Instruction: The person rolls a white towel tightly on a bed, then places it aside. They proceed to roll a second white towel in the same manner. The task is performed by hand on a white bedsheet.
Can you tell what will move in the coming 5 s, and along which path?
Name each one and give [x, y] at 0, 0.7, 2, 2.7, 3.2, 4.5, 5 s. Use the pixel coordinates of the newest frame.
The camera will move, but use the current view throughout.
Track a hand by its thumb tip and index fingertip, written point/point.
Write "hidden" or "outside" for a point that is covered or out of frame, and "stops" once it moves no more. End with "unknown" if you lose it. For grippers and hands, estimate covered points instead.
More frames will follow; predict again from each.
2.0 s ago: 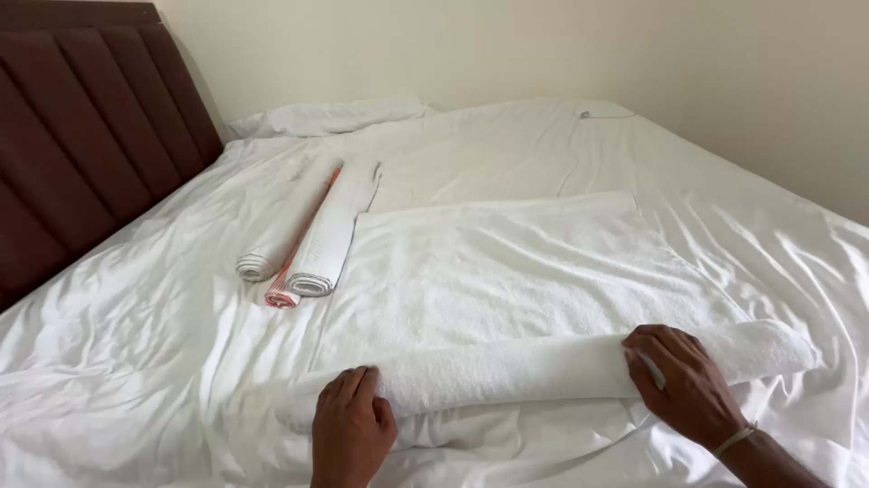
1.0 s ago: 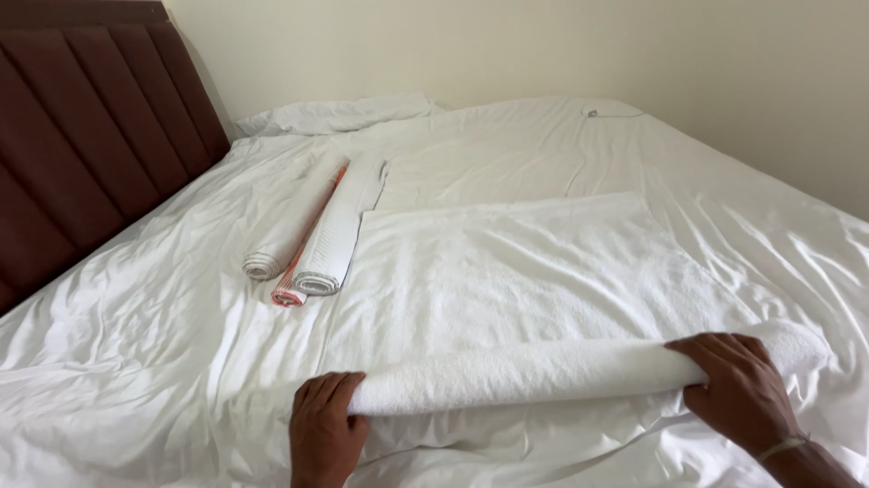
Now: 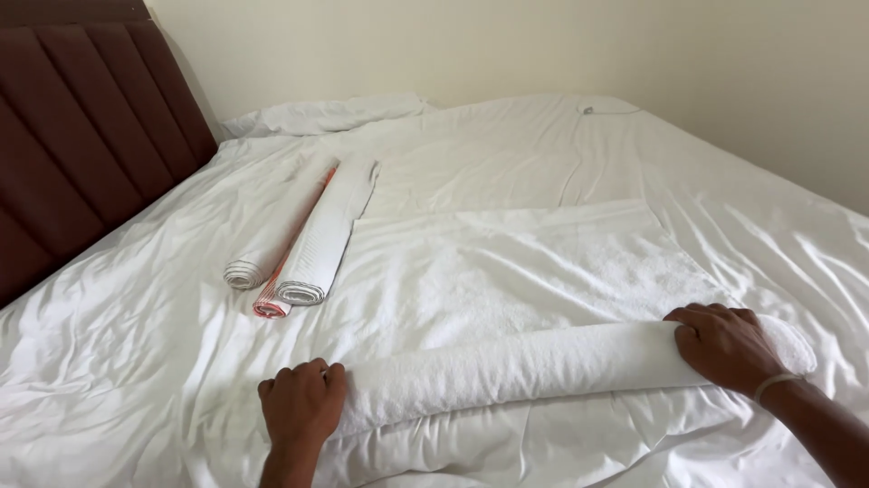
left hand: [333, 369]/[326, 379] [312, 373]/[288, 390] [310, 336]/[302, 342] [437, 344]/[417, 335] [331, 361]/[307, 351] [384, 419]/[344, 366] [356, 430]/[363, 376]
right hand: [688, 328]/[667, 323] [742, 304]/[754, 304] [618, 318]/[598, 306] [555, 331]/[551, 326] [699, 322]/[700, 309] [750, 389]/[761, 329] [709, 382]/[685, 338]

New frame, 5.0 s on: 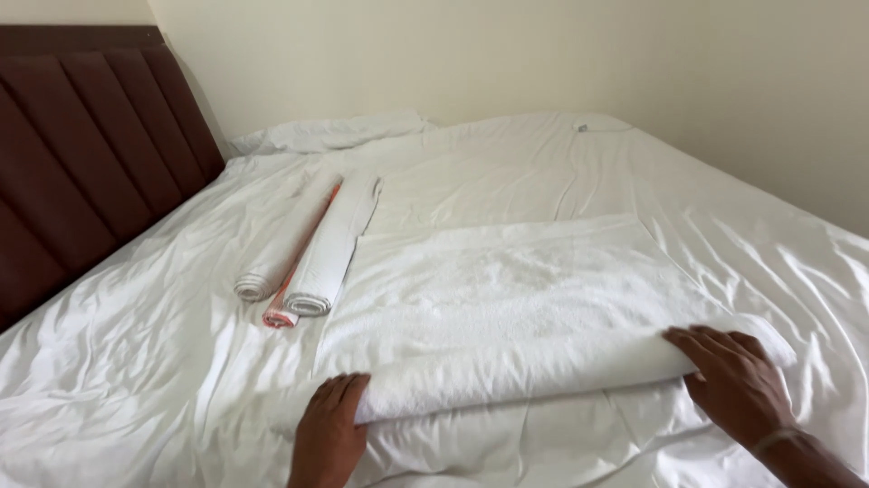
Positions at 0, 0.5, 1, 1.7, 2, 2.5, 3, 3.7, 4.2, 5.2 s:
white terry towel: [523, 332] [523, 339] [520, 316] [511, 308] [515, 306] [517, 305] [519, 320] [533, 338] [530, 336] [532, 349]
left hand: [358, 423]/[364, 372] [348, 426]/[361, 395] [350, 347]/[354, 345] [364, 336]/[366, 341] [362, 339]/[363, 340] [362, 336]/[363, 339] [359, 367]/[359, 352] [371, 428]/[354, 368] [365, 428]/[359, 372] [310, 434]/[291, 392]
right hand: [686, 371]/[663, 330] [702, 387]/[674, 351] [697, 337]/[661, 320] [621, 298]/[635, 308] [563, 299]/[554, 295] [624, 303]/[619, 305] [651, 341]/[651, 317] [689, 401]/[683, 345] [718, 403]/[694, 335] [755, 390]/[735, 360]

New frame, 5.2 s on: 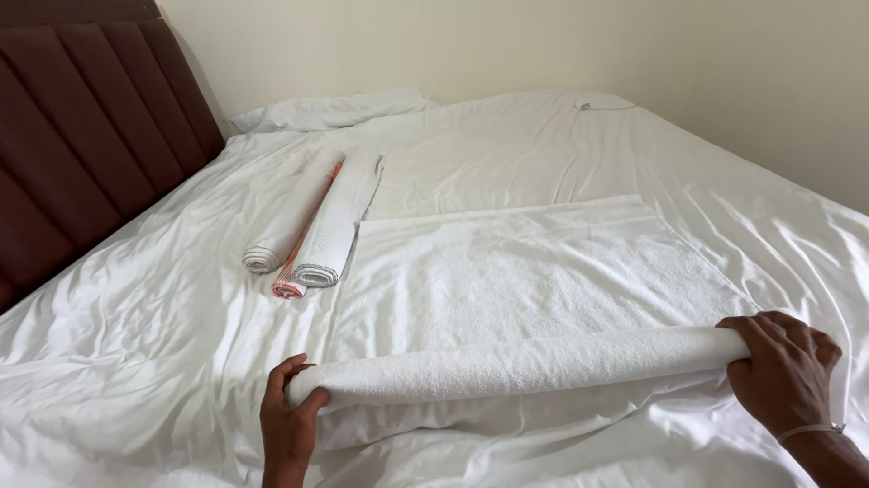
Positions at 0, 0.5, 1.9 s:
white terry towel: [532, 319] [528, 308] [518, 287]
left hand: [323, 396]/[304, 358] [313, 362]/[300, 365] [396, 370]/[363, 322]
right hand: [741, 357]/[723, 329] [746, 338]/[722, 310] [541, 348]/[544, 285]

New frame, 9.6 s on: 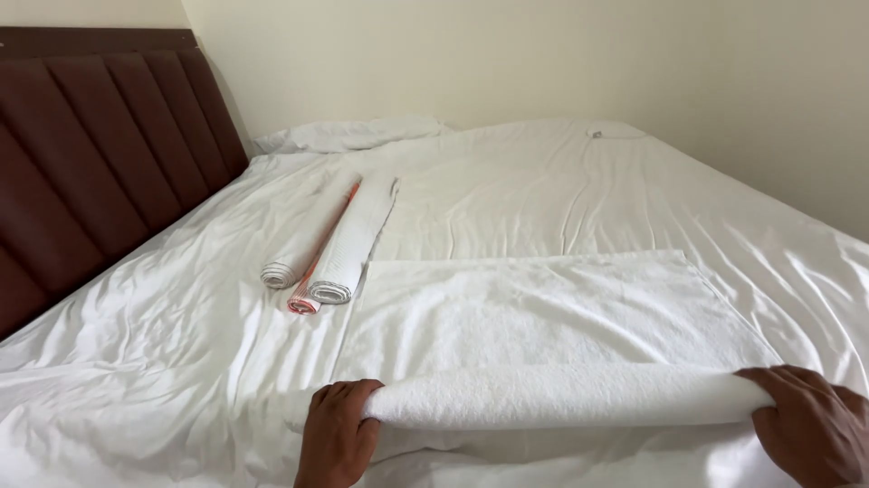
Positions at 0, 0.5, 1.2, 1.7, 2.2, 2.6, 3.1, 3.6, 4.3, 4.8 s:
white terry towel: [557, 363] [556, 348] [550, 337] [553, 323] [553, 344] [551, 336] [541, 332] [534, 337] [555, 340] [548, 345]
left hand: [372, 419]/[377, 384] [381, 397]/[375, 401] [356, 370]/[319, 366] [323, 359]/[299, 380] [330, 368]/[307, 372] [392, 343]/[362, 315] [402, 317]/[373, 300] [355, 312]/[332, 293] [396, 366]/[346, 351] [343, 378]/[296, 378]
right hand: [767, 402]/[744, 371] [772, 338]/[743, 331] [731, 312]/[716, 303] unknown

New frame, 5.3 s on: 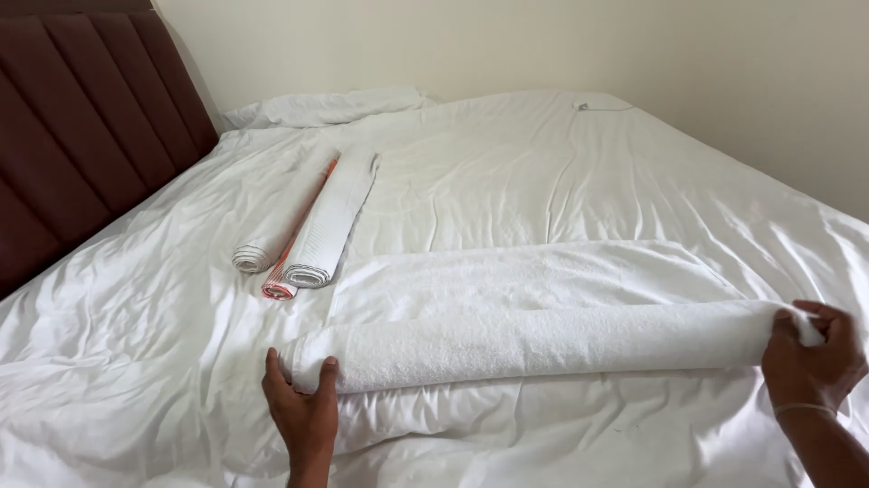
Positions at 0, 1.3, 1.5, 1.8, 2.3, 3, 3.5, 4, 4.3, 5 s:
white terry towel: [543, 328] [545, 333] [541, 338] [542, 336] [551, 360] [543, 334] [538, 323] [534, 332] [531, 319] [534, 327]
left hand: [335, 360]/[267, 353] [409, 393]/[389, 338] [382, 400]/[370, 331] [355, 394]/[366, 341] [352, 399]/[356, 371] [364, 352]/[372, 329] [354, 338]/[356, 322] [433, 362]/[407, 315] [436, 371]/[409, 316] [373, 375]/[364, 331]
right hand: [781, 320]/[794, 318] [617, 385]/[588, 314] [648, 378]/[622, 304] [678, 367]/[676, 308] [736, 389]/[692, 346] [701, 330]/[664, 281] [705, 305]/[673, 277] [656, 315]/[651, 283] [523, 344]/[488, 291] [658, 357]/[677, 301]

